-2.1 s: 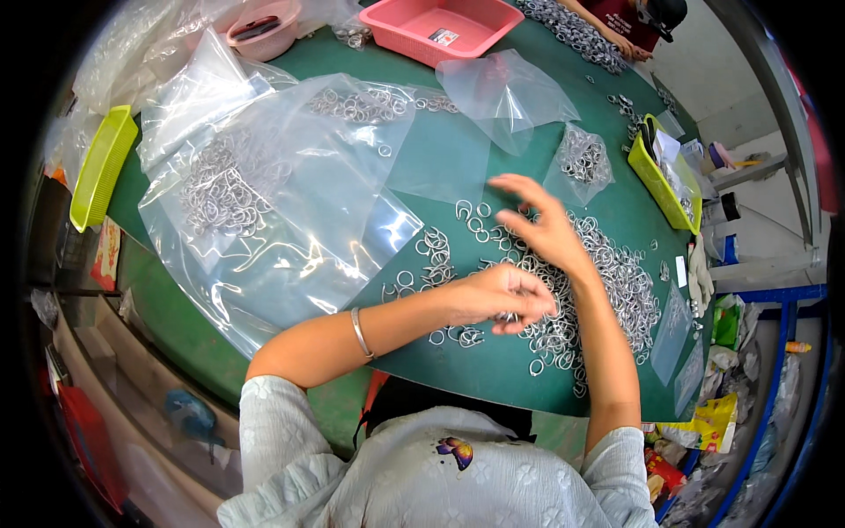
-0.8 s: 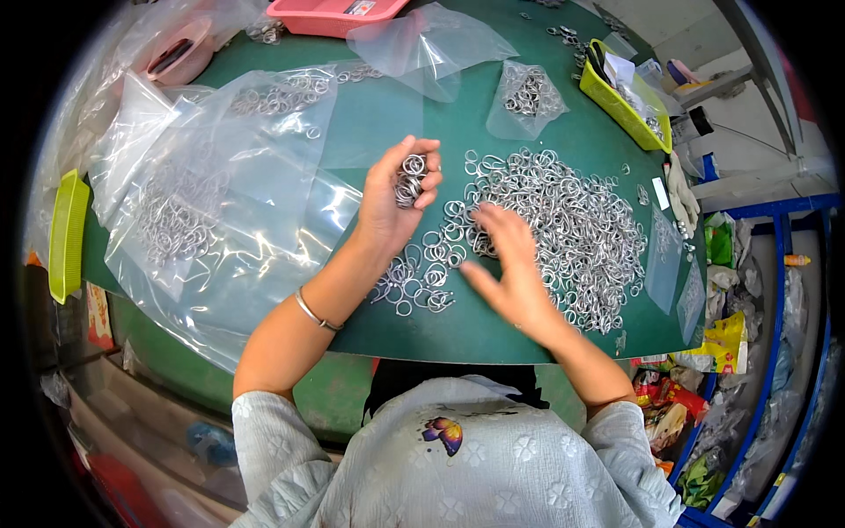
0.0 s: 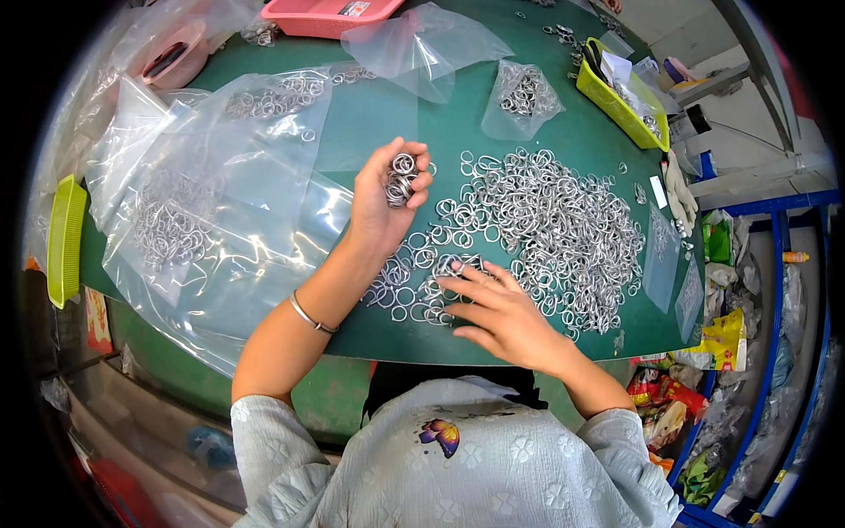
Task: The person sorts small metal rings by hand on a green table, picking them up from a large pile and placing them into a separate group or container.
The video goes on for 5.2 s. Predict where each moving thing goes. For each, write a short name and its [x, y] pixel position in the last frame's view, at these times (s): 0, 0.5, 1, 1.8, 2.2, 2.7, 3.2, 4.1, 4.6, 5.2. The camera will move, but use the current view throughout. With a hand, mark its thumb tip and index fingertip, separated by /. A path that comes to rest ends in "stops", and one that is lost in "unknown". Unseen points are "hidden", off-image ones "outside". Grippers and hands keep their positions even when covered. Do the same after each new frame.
bunch of metal rings: [400, 180] [404, 181] [405, 181] [405, 181] [405, 182] hidden hidden [394, 175] [380, 162] [369, 152]
right hand: [460, 331]/[455, 306] [465, 284]/[457, 257] [528, 237]/[516, 224] [515, 249]/[515, 240] [497, 256]/[501, 248] [472, 256]/[479, 249] [494, 255]/[498, 249] [510, 272]/[518, 255] [463, 293]/[459, 265] [415, 274]/[410, 241]

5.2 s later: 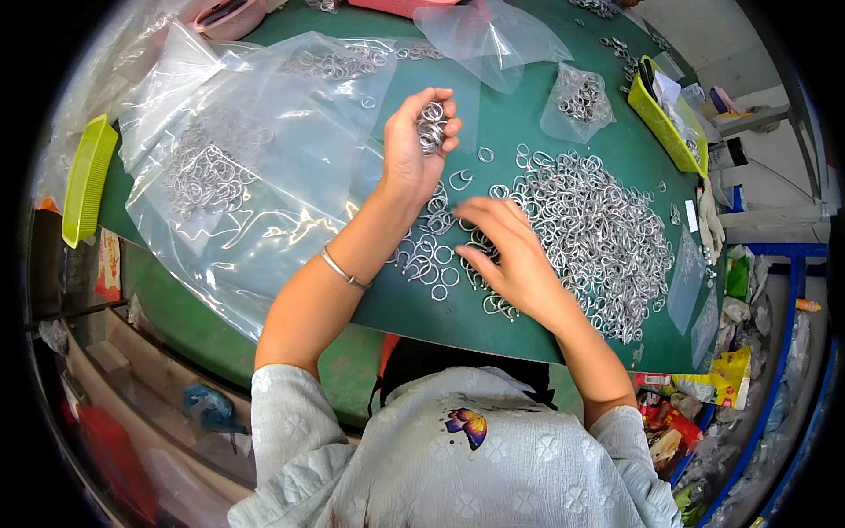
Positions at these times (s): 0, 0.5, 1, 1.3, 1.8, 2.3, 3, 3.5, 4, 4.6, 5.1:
bunch of metal rings: [430, 128] [430, 128] [430, 128] [430, 130] [432, 136] [428, 137] [406, 134] [391, 129] [389, 122] [482, 235] [485, 314]
single metal ring: hidden hidden hidden hidden hidden [555, 236] [660, 336] [666, 340] stops
large pile of metal rings: [586, 234] [580, 234] [583, 235] [574, 234] [577, 238] [573, 238] [573, 238] [574, 229] [572, 225] [564, 213] [554, 195]
right hand: [461, 256]/[461, 221] [502, 237]/[498, 220] [496, 267]/[497, 258] [577, 247]/[578, 235] [546, 249]/[551, 235] [556, 249]/[556, 243] [654, 339]/[672, 329] [621, 304]/[645, 291] [541, 279]/[562, 251] [551, 269]/[591, 253] [506, 245]/[512, 221]

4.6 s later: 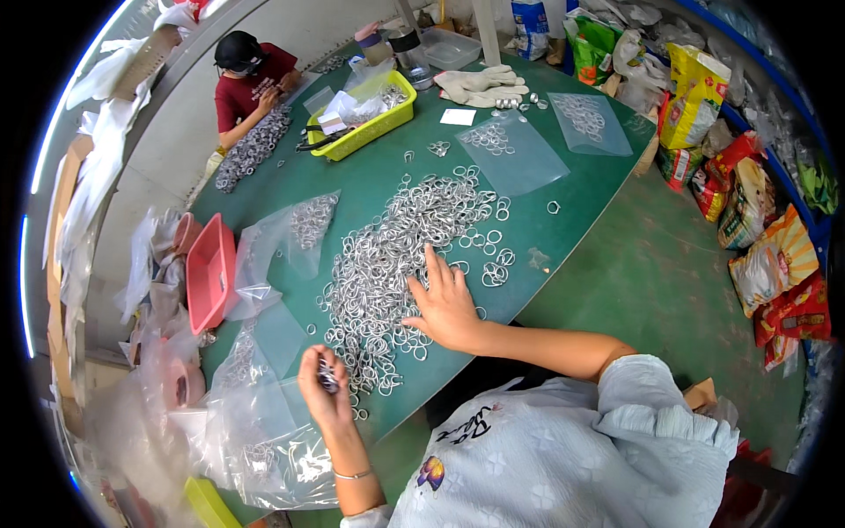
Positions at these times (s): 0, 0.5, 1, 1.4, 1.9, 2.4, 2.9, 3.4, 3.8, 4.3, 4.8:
bunch of metal rings: [326, 376] [369, 402] hidden hidden hidden [368, 331] [372, 332] [376, 333] stops
large pile of metal rings: [403, 264] [395, 260] [395, 266] [393, 279] [395, 272] [401, 265] [398, 263] [401, 280] [387, 282] [398, 286] [382, 283]
left hand: [306, 351]/[318, 349] [347, 379]/[362, 376] [393, 322]/[401, 314] [395, 314]/[390, 301] [393, 314]/[386, 304] [378, 315]/[372, 304] [380, 315]/[375, 313] [383, 316]/[379, 310] stops
right hand: [406, 321]/[411, 279] [376, 342]/[362, 330] [441, 278]/[431, 265] [416, 241]/[407, 206] [464, 306]/[444, 281] [405, 320]/[379, 284] [440, 338]/[419, 322] [426, 234]/[421, 204] [445, 283]/[427, 268] [424, 252]/[415, 237] [441, 270]/[417, 245]

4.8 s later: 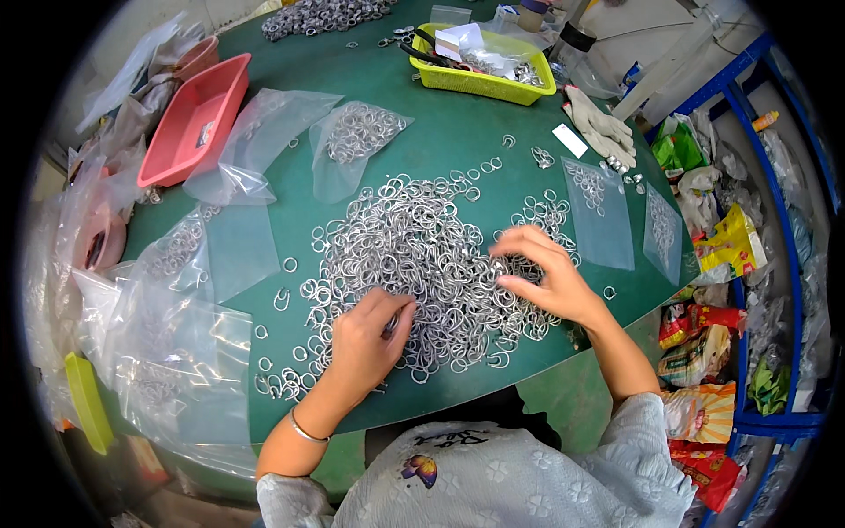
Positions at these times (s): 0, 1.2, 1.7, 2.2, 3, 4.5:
bunch of metal rings: [391, 326] [421, 353] [424, 367] [431, 375] stops
left hand: [406, 309]/[409, 302] [422, 309]/[462, 321] [444, 336]/[457, 360] [454, 352]/[469, 369] stops
right hand: [498, 296]/[490, 255] [465, 331]/[462, 317] [505, 267]/[504, 257] [468, 287]/[465, 261] [481, 271]/[478, 269] [454, 303]/[447, 286]

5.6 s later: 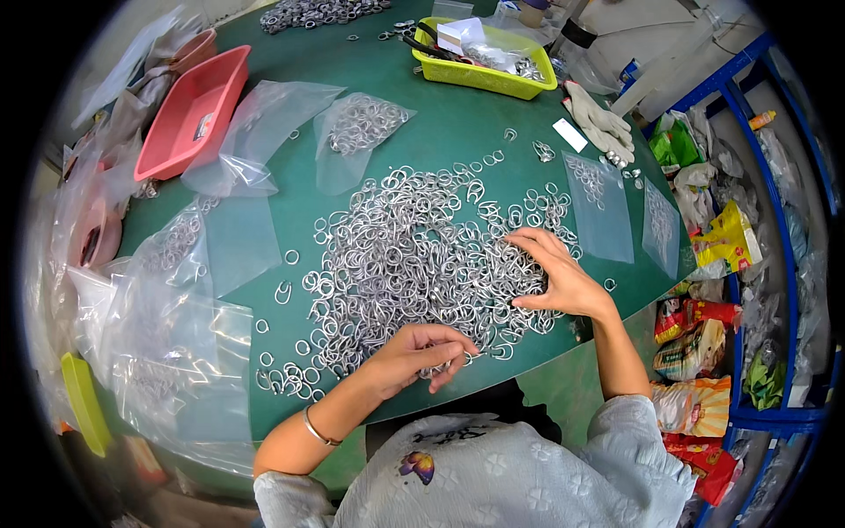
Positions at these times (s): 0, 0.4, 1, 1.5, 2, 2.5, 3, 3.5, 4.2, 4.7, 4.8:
bunch of metal rings: [433, 368] [435, 369] [435, 371] [436, 370] [440, 372] [438, 371] [434, 340] [424, 331] [408, 328] [431, 362] [439, 362]
small tangle of metal rings: hidden hidden hidden hidden hidden [528, 278] [479, 316] [470, 316] hidden hidden hidden
left hand: [461, 347]/[476, 354] [463, 349]/[478, 356] [466, 352]/[479, 356] [468, 351]/[481, 355] [469, 354]/[481, 358] [468, 354]/[481, 358] [464, 337]/[471, 324] [455, 328]/[462, 325] [434, 313]/[441, 307] [447, 325]/[462, 318] [445, 322]/[469, 340]
right hand: [519, 306]/[509, 239] [511, 299]/[515, 240] [498, 276]/[506, 238] [539, 185]/[522, 182] [507, 311]/[513, 304] [518, 283]/[520, 276] [501, 310]/[478, 303] [491, 310]/[473, 299] [474, 328]/[472, 303] [487, 322]/[488, 312] [467, 349]/[466, 333]

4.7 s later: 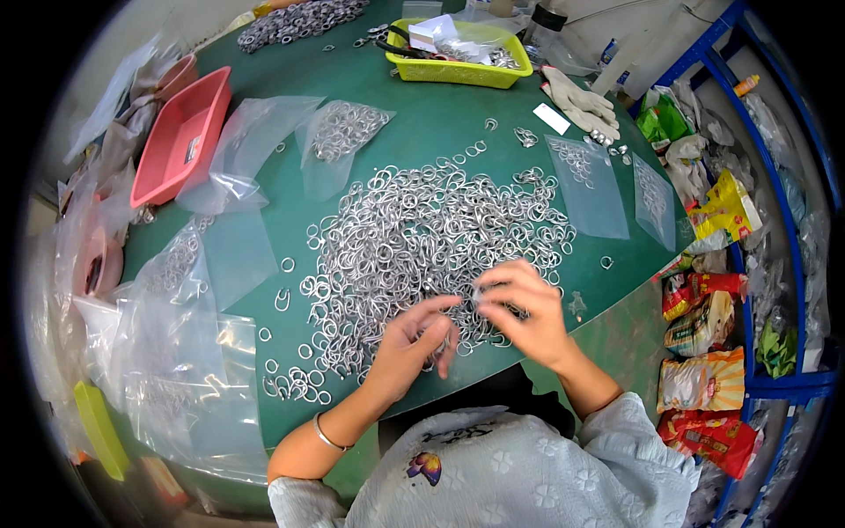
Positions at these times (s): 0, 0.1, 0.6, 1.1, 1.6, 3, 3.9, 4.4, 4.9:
left hand: [442, 315]/[457, 308] [439, 313]/[467, 329] [437, 326]/[468, 320] [435, 338]/[447, 347] [440, 348]/[453, 353] [425, 334]/[442, 328] [428, 336]/[446, 326] [434, 334]/[447, 328] [437, 336]/[452, 328]
right hand: [481, 309]/[482, 298] [465, 337]/[461, 321] [519, 245]/[526, 226] [508, 255]/[510, 230] [481, 333]/[471, 273] [555, 232]/[557, 215] [551, 244]/[550, 234] [504, 280]/[497, 241] [514, 228]/[516, 218]

